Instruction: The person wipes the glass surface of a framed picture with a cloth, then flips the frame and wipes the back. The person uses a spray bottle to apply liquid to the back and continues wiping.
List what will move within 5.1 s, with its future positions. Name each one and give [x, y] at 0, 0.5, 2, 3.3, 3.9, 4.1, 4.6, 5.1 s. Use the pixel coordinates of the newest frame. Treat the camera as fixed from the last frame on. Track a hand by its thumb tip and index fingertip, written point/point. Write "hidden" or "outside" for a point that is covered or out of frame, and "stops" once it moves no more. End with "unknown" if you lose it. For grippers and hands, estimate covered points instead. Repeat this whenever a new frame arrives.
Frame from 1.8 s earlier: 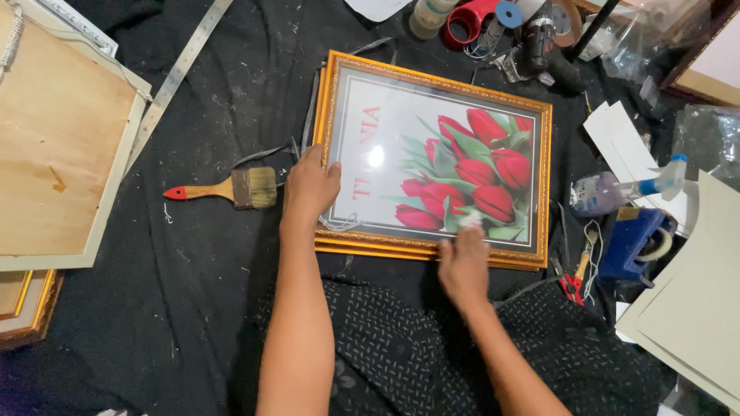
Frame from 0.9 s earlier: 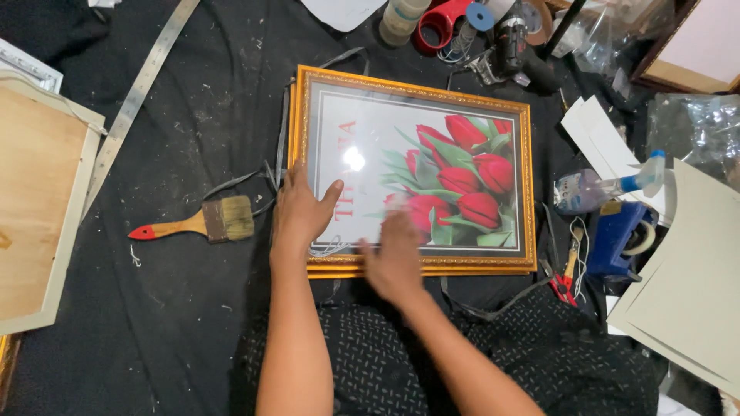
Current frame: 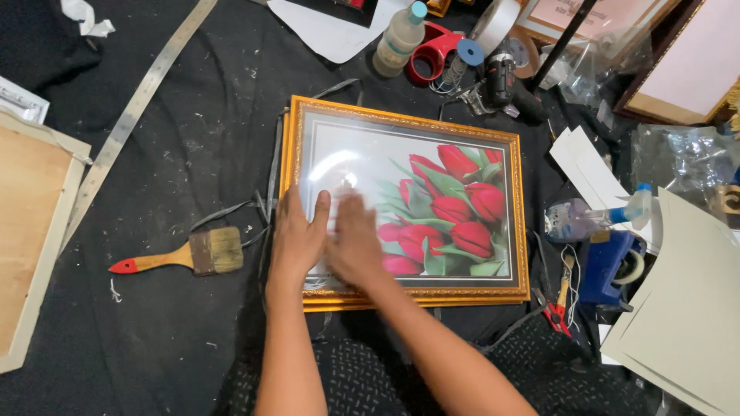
small white wiping cloth: [346, 191] [508, 175] [301, 99] [471, 295] [527, 260] [527, 223] [510, 121] [527, 258]
left hand: [327, 190]/[298, 185] [329, 195]/[297, 191] [302, 214]/[273, 187] [341, 210]/[288, 194] [344, 214]/[287, 196] [334, 206]/[287, 195] [310, 198]/[287, 198] [319, 204]/[285, 195]
right hand: [324, 235]/[342, 201] [481, 190]/[501, 180] [285, 117]/[300, 111] [480, 335]/[467, 301] [506, 292]/[516, 265] [511, 248]/[519, 227] [500, 142]/[507, 128] [515, 288]/[516, 265]

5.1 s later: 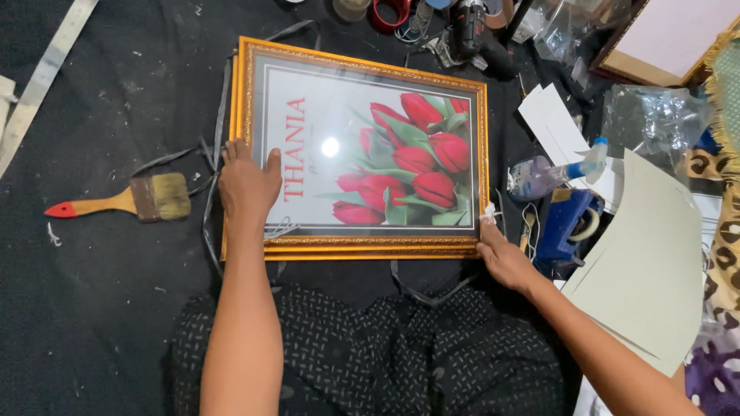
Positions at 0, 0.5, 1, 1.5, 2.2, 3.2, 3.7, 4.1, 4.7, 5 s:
small white wiping cloth: [489, 214] [292, 219] [454, 196] [415, 167] [358, 125] [302, 45] [381, 65] [489, 83] [488, 233] [409, 233]
gold-framed red tulip picture: [365, 151] [364, 149] [363, 152] [366, 159] [372, 151] [368, 148] [371, 158] [374, 152] [365, 151] [358, 165]
left hand: [274, 151]/[240, 142] [250, 129]/[241, 142] [260, 136]/[247, 140] [270, 143]/[246, 137] [279, 134]/[247, 134] [279, 135]/[249, 136] [292, 150]/[246, 145] [294, 145]/[246, 142] [279, 153]/[242, 155] [234, 149]/[214, 155]
right hand: [475, 242]/[480, 221] [275, 254]/[293, 221] [426, 219]/[446, 205] [243, 243]/[250, 199] [331, 154]/[353, 133] [278, 85]/[298, 60] [371, 95]/[374, 73] [475, 104]/[482, 93] [468, 248]/[471, 248] [378, 262]/[398, 236]

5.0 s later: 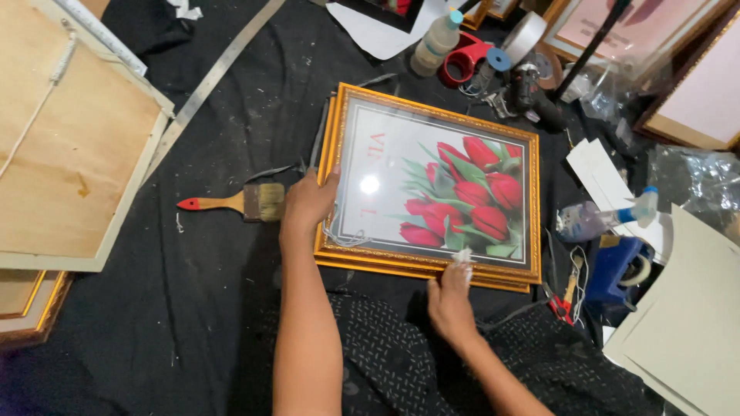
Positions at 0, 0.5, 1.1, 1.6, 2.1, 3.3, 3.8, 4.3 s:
small white wiping cloth: [462, 258] [337, 253] [340, 119] [386, 91] [534, 136] [366, 218] [450, 215] [390, 198]
left hand: [338, 164]/[311, 170] [328, 153]/[300, 157] [331, 156]/[308, 161] [370, 169]/[340, 156] [385, 187]/[340, 157] [363, 165]/[331, 158] [390, 167]/[348, 155] [373, 163]/[341, 153]
right hand: [432, 282]/[452, 259] [351, 290]/[338, 261] [337, 149]/[344, 125] [375, 110]/[383, 101] [528, 154]/[528, 146] [349, 253]/[358, 230] [412, 232]/[433, 218] [376, 235]/[384, 207]

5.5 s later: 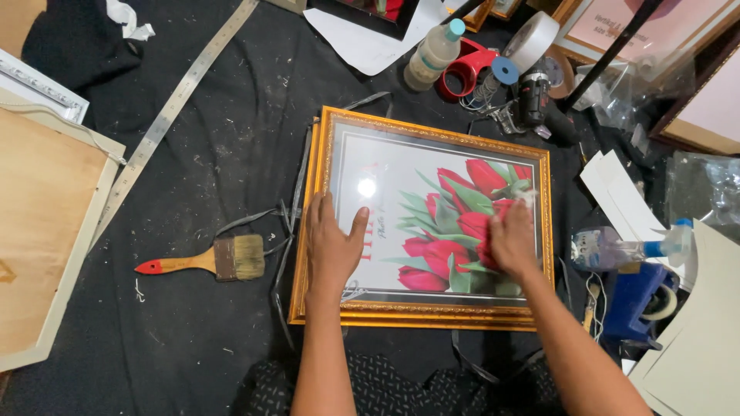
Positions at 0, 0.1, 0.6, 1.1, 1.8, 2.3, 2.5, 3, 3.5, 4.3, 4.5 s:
small white wiping cloth: [524, 199] [543, 200] [368, 163] [510, 141] [316, 163] [381, 319] [359, 309] [311, 288] [313, 286] [448, 325] [426, 325]
gold-framed red tulip picture: [430, 220] [432, 220] [430, 220] [434, 217] [440, 217] [443, 223] [443, 223] [451, 224] [456, 227] [458, 229] [462, 230]
left hand: [365, 206]/[329, 193] [366, 202]/[328, 191] [340, 201]/[311, 192] [344, 194]/[313, 192] [303, 190]/[289, 195] [385, 275]/[361, 236] [386, 314]/[360, 283] [350, 292]/[302, 276] [313, 297]/[287, 281] [475, 350]/[463, 320] [429, 331]/[406, 308]
right hand: [491, 216]/[512, 204] [506, 205]/[531, 200] [352, 213]/[363, 175] [479, 144]/[501, 142] [316, 214]/[311, 186] [413, 338]/[398, 313] [490, 318]/[490, 297] [530, 274]/[536, 272] [538, 286]/[537, 283] [549, 288]/[549, 284] [548, 289]/[549, 283]

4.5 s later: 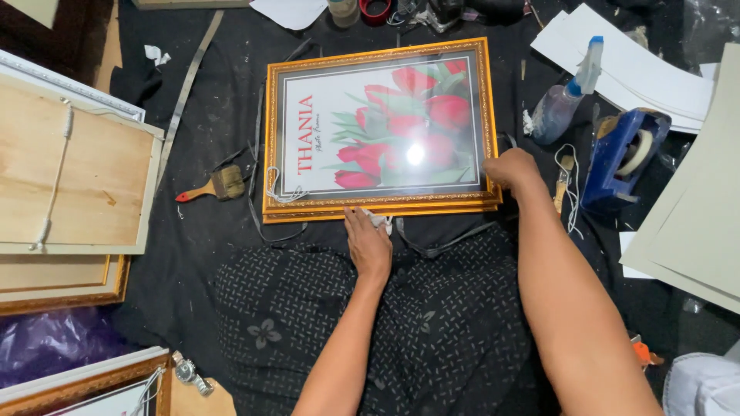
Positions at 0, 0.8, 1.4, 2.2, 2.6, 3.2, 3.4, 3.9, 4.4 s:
small white wiping cloth: [377, 221] [303, 205] [470, 205] [484, 97] [476, 43] [385, 56] [329, 64] [271, 105] [271, 208]
gold-framed red tulip picture: [382, 128] [381, 130] [386, 127] [417, 100] [417, 87] [383, 111] [380, 117] [380, 122] [383, 124]
left hand: [381, 226]/[354, 207] [312, 212]/[301, 203] [473, 231]/[478, 212] [497, 114]/[481, 90] [484, 51]/[470, 40] [387, 61]/[383, 59] [331, 70]/[328, 67] [266, 112]/[269, 100] [271, 216]/[268, 220]
right hand: [483, 166]/[506, 166] [481, 159]/[508, 166] [495, 132]/[497, 163] [528, 112]/[504, 127] [495, 108]/[481, 118] [450, 145]/[462, 153] [452, 153]/[466, 158] [459, 158]/[468, 159] [470, 151]/[476, 147]

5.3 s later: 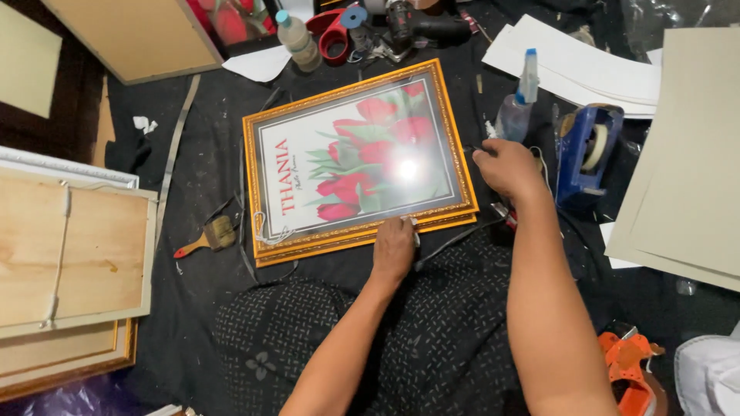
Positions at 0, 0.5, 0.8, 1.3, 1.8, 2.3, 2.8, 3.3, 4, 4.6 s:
small white wiping cloth: [414, 229] [457, 175] [452, 137] [434, 75] [440, 140] [447, 215] [323, 244] [284, 264] [259, 242] [255, 243]
gold-framed red tulip picture: [361, 158] [371, 149] [376, 141] [373, 126] [363, 141] [354, 153] [349, 160] [346, 163] stops
left hand: [407, 229]/[407, 226] [461, 185]/[460, 185] [447, 129]/[442, 132] [428, 72]/[426, 75] [469, 190]/[467, 190] [446, 225]/[442, 224] [324, 249]/[321, 249] [275, 256]/[274, 261] [261, 246]/[260, 250] [256, 244]/[256, 245]
right hand: [475, 152]/[485, 145] [473, 144]/[475, 141] [472, 140]/[471, 140] [456, 118]/[452, 121] [472, 118]/[467, 119] [444, 142]/[452, 143] [428, 166]/[441, 162] [433, 169]/[446, 164] [445, 167]/[472, 156] [443, 173]/[471, 171]

